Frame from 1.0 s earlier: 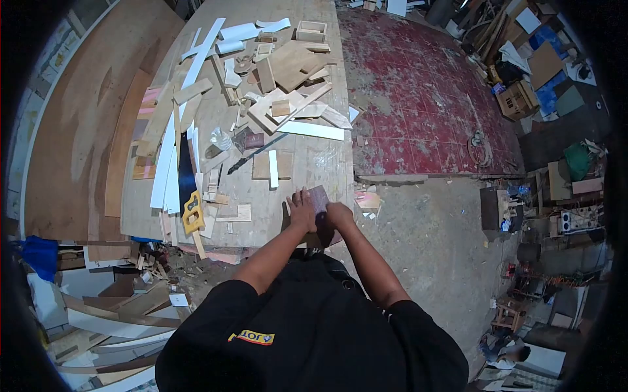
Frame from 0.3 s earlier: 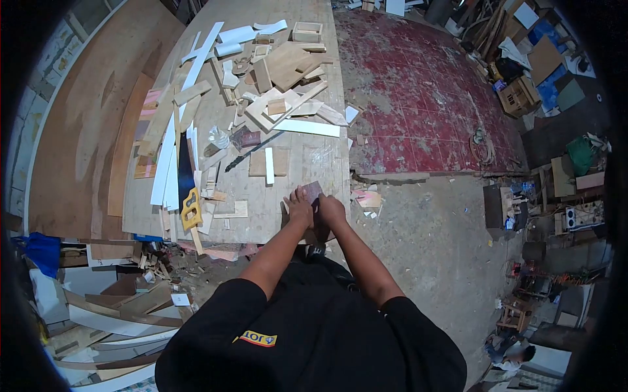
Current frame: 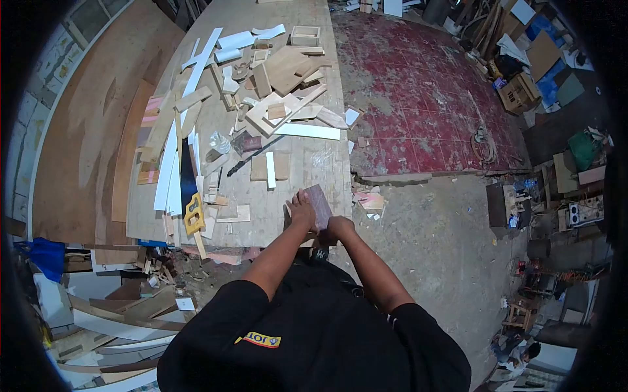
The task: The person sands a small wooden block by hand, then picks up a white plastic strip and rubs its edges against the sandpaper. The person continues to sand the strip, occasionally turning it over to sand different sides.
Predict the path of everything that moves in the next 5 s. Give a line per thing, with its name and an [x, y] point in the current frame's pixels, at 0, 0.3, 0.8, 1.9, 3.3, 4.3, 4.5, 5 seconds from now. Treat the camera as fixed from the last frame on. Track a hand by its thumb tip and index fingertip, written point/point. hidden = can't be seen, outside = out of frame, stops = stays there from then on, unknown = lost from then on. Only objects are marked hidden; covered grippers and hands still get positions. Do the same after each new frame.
short white plastic strip: hidden hidden hidden hidden [327, 220] [341, 198] [336, 201] hidden
right hand: [329, 228]/[332, 227] [325, 207]/[325, 203] [325, 213]/[326, 211] [332, 229]/[334, 227] [329, 205]/[330, 198] [337, 200]/[346, 187] [333, 204]/[342, 189] [323, 215]/[323, 206]

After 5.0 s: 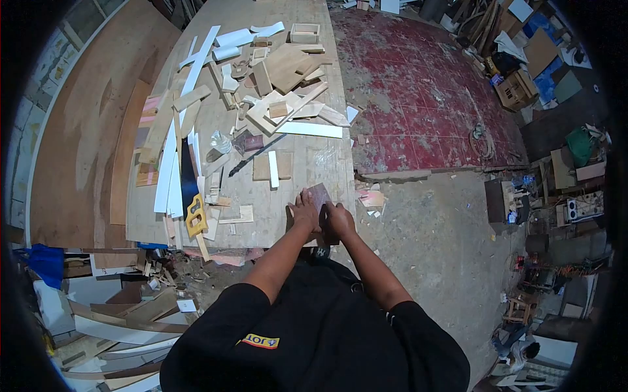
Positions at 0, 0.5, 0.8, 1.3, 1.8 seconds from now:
right hand: [328, 214]/[327, 205] [330, 217]/[333, 216] [327, 217]/[330, 212] [326, 207]/[327, 204] [323, 201]/[325, 199]

